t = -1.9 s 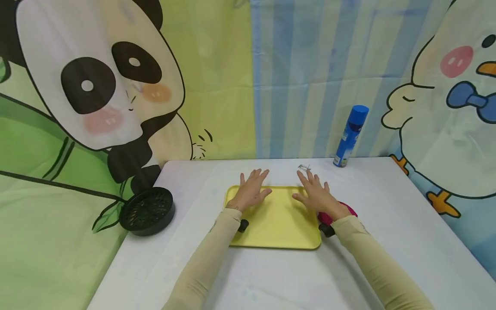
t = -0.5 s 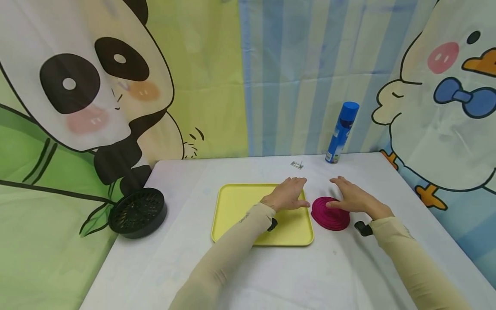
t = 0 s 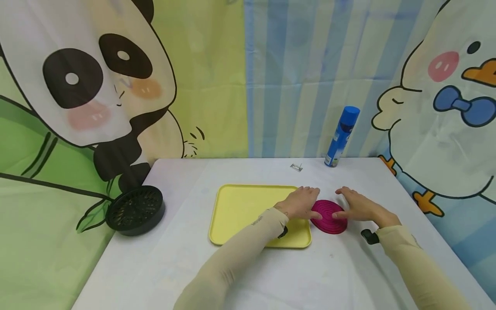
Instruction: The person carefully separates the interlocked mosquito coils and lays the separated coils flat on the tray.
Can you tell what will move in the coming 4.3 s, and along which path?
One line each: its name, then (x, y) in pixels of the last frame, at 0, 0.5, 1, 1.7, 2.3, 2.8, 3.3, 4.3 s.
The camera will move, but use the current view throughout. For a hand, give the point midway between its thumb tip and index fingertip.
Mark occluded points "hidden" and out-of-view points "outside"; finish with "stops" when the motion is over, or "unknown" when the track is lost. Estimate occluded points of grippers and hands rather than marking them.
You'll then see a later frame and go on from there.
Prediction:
left hand: (320, 205) (325, 211) (324, 218) (324, 221) (324, 221) (324, 219) (326, 216) (319, 199)
right hand: (332, 206) (333, 211) (332, 216) (332, 218) (331, 218) (330, 216) (335, 211) (344, 201)

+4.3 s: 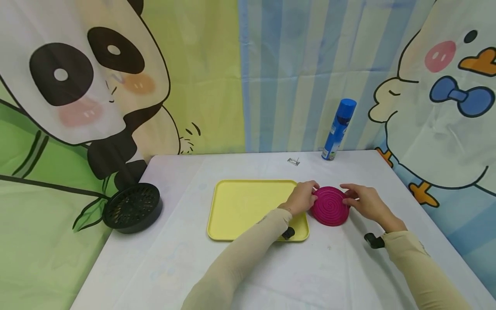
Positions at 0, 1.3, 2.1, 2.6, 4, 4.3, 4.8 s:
magenta spiral mosquito coil: (329, 206) (328, 193) (327, 180) (329, 174) (328, 174) (327, 175) (325, 177)
magenta spiral mosquito coil: (330, 206) (329, 193) (328, 180) (330, 174) (329, 175) (328, 176) (327, 178)
left hand: (317, 193) (315, 182) (310, 172) (310, 168) (309, 169) stops
right hand: (341, 195) (344, 187) (345, 184) (348, 176) (348, 176) (346, 178) (345, 179)

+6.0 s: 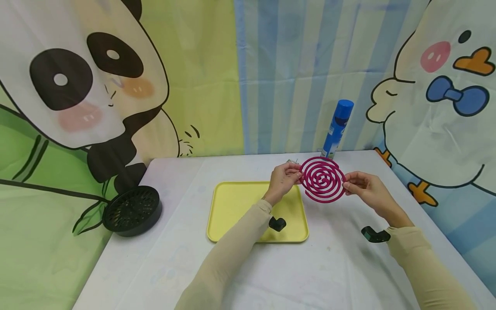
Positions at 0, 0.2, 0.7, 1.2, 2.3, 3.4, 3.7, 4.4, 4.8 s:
magenta spiral mosquito coil: (319, 177) (319, 177) (314, 175) (310, 175) (296, 175) (276, 176) (269, 178) (259, 180) (255, 183)
magenta spiral mosquito coil: (324, 183) (325, 183) (324, 181) (323, 180) (320, 181) (313, 181) (309, 181) (303, 184) (297, 186)
left hand: (301, 171) (300, 171) (296, 170) (291, 171) (279, 173) (259, 174) (252, 176) (242, 179) (237, 180)
right hand: (342, 183) (343, 182) (342, 181) (341, 179) (338, 180) (330, 181) (325, 181) (318, 182) (312, 184)

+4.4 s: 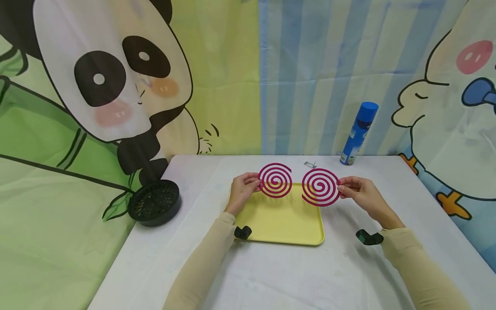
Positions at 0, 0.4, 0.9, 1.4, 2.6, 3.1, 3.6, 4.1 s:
magenta spiral mosquito coil: (275, 180) (271, 183) (266, 186) (262, 191) (258, 203) (255, 205) stops
magenta spiral mosquito coil: (320, 187) (314, 188) (309, 190) (306, 192) (301, 193) (299, 194) (297, 196) (296, 197)
left hand: (258, 178) (254, 179) (249, 181) (246, 184) (244, 193) stops
right hand: (337, 185) (330, 187) (325, 189) (322, 191) (316, 192) (313, 192) (311, 194) (310, 195)

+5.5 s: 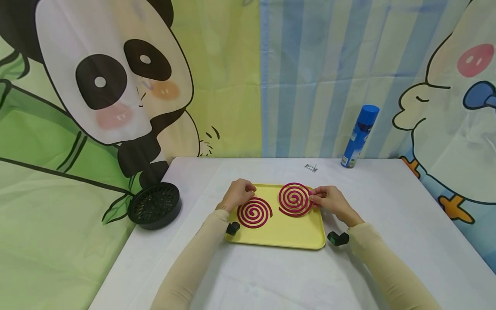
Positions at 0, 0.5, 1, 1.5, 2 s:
left hand: (253, 193) (272, 195) (278, 197) stops

